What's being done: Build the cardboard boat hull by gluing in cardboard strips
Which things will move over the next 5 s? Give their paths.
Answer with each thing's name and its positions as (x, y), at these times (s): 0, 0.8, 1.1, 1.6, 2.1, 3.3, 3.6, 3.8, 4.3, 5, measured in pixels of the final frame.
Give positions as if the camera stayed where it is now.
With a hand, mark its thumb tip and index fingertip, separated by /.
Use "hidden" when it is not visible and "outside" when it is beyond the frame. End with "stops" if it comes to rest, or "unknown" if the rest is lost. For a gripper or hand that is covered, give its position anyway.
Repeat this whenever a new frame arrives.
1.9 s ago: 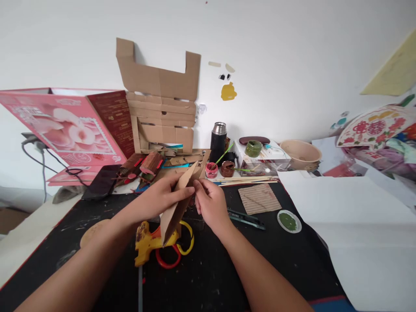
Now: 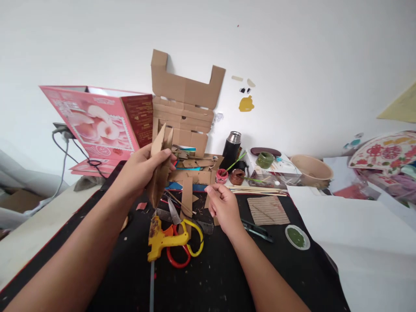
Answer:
cardboard boat hull: (161, 165) (167, 172) (167, 174) (170, 175) (174, 178) (158, 165) (153, 162) (148, 159) (151, 159) (179, 189)
yellow hot glue gun: (161, 239) (161, 239) (161, 239) (161, 239) (161, 239) (156, 240) (156, 237) (160, 227) (206, 186) (221, 182)
left hand: (174, 150)/(171, 155) (184, 156)/(181, 160) (185, 159)/(183, 160) (188, 162)/(185, 160) (193, 168)/(186, 169) (173, 152)/(171, 157) (168, 149)/(165, 152) (163, 145)/(161, 148) (164, 146)/(164, 152) (194, 171)/(189, 179)
right hand: (206, 186)/(207, 192) (204, 188)/(211, 203) (206, 187)/(213, 205) (205, 187)/(205, 199) (194, 198)/(194, 203) (156, 253)/(164, 236) (159, 250)/(162, 234) (161, 239)/(162, 224) (206, 186)/(201, 194) (222, 179)/(207, 187)

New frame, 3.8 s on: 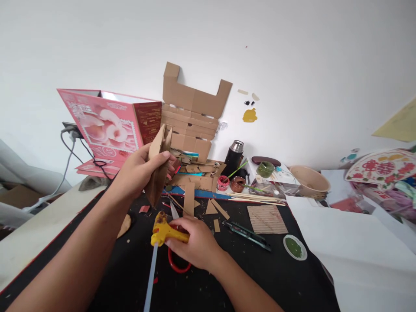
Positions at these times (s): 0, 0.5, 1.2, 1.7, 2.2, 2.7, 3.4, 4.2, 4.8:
cardboard boat hull: (159, 166) (161, 166) (184, 194) (175, 204) (174, 206) (180, 211) (183, 208) (183, 205) (180, 206)
yellow hot glue gun: (163, 231) (209, 193) (224, 189) (217, 191) (215, 193) (215, 193) (210, 197) (223, 192) (222, 190)
left hand: (174, 153)/(171, 155) (174, 154)/(173, 158) (199, 178)/(193, 185) (185, 179)/(186, 190) (182, 189)/(182, 187) (195, 198)/(189, 189) (193, 197)/(187, 185) (191, 192)/(188, 192) (192, 195)/(190, 202)
right hand: (165, 243)/(165, 228) (211, 193)/(204, 200) (226, 187)/(210, 194) (216, 191)/(204, 200) (214, 193)/(203, 201) (212, 193)/(203, 200) (203, 197)/(199, 207) (218, 190)/(209, 199) (218, 190)/(208, 200)

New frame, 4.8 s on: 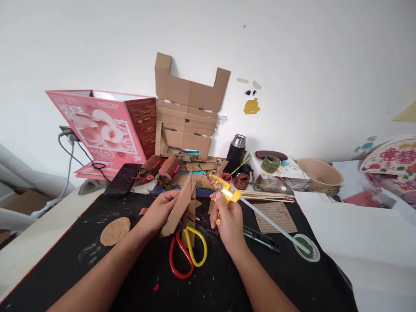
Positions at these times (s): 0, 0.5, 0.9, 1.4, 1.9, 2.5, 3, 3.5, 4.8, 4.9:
cardboard boat hull: (179, 208) (172, 207) (169, 203) (170, 203) (168, 204) (169, 205) stops
yellow hot glue gun: (224, 190) (215, 195) (213, 195) (211, 195) (212, 195) (212, 195) stops
left hand: (191, 196)/(190, 203) (182, 191)/(182, 202) (178, 189)/(179, 202) (179, 190)/(180, 202) (179, 190)/(180, 202) (180, 190)/(180, 204) (182, 193)/(181, 204) stops
right hand: (219, 190)/(210, 200) (208, 195)/(202, 209) (208, 195)/(203, 211) (205, 196)/(201, 214) (205, 196)/(201, 214) (206, 195)/(202, 214) (207, 195)/(204, 214) stops

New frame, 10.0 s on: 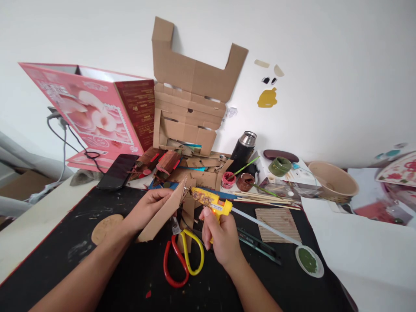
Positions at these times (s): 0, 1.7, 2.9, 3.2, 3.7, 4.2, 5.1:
cardboard boat hull: (164, 212) (160, 207) (143, 197) (159, 201) (176, 215) (181, 220) (189, 222)
yellow hot glue gun: (212, 204) (211, 203) (150, 244) (146, 261) (157, 276) stops
left hand: (180, 198)/(177, 206) (174, 193)/(171, 200) (156, 184)/(157, 180) (168, 190)/(170, 184) (181, 199)/(183, 188) (193, 209)/(191, 206) (188, 211)/(194, 206)
right hand: (205, 206)/(200, 222) (202, 205)/(198, 218) (155, 247)/(162, 228) (156, 253)/(163, 233) (206, 208)/(198, 205) (208, 211)/(200, 210) (206, 211)/(202, 217)

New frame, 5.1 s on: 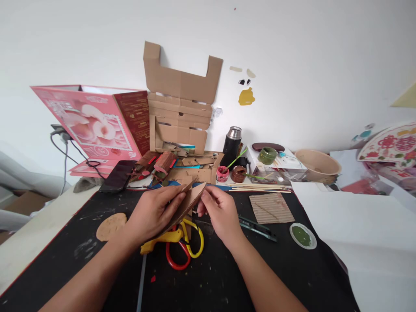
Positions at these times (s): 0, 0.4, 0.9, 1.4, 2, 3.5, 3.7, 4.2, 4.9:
cardboard boat hull: (185, 204) (182, 205) (180, 207) (178, 214) (181, 210) (185, 230) (185, 230) (186, 226) (190, 224)
left hand: (183, 194)/(190, 193) (181, 192)/(184, 192) (180, 191)/(188, 186) (182, 191)/(190, 193) (182, 193)/(190, 190) (188, 194)/(190, 187) (188, 193)/(189, 187) (186, 191)/(188, 185) (187, 193)/(184, 190)
right hand: (198, 190)/(197, 199) (194, 193)/(195, 200) (193, 196)/(193, 202) (193, 197)/(191, 204) (190, 196)/(191, 203) (196, 200)/(196, 204) (195, 201)/(195, 204) (195, 199)/(195, 197) (200, 199)/(201, 200)

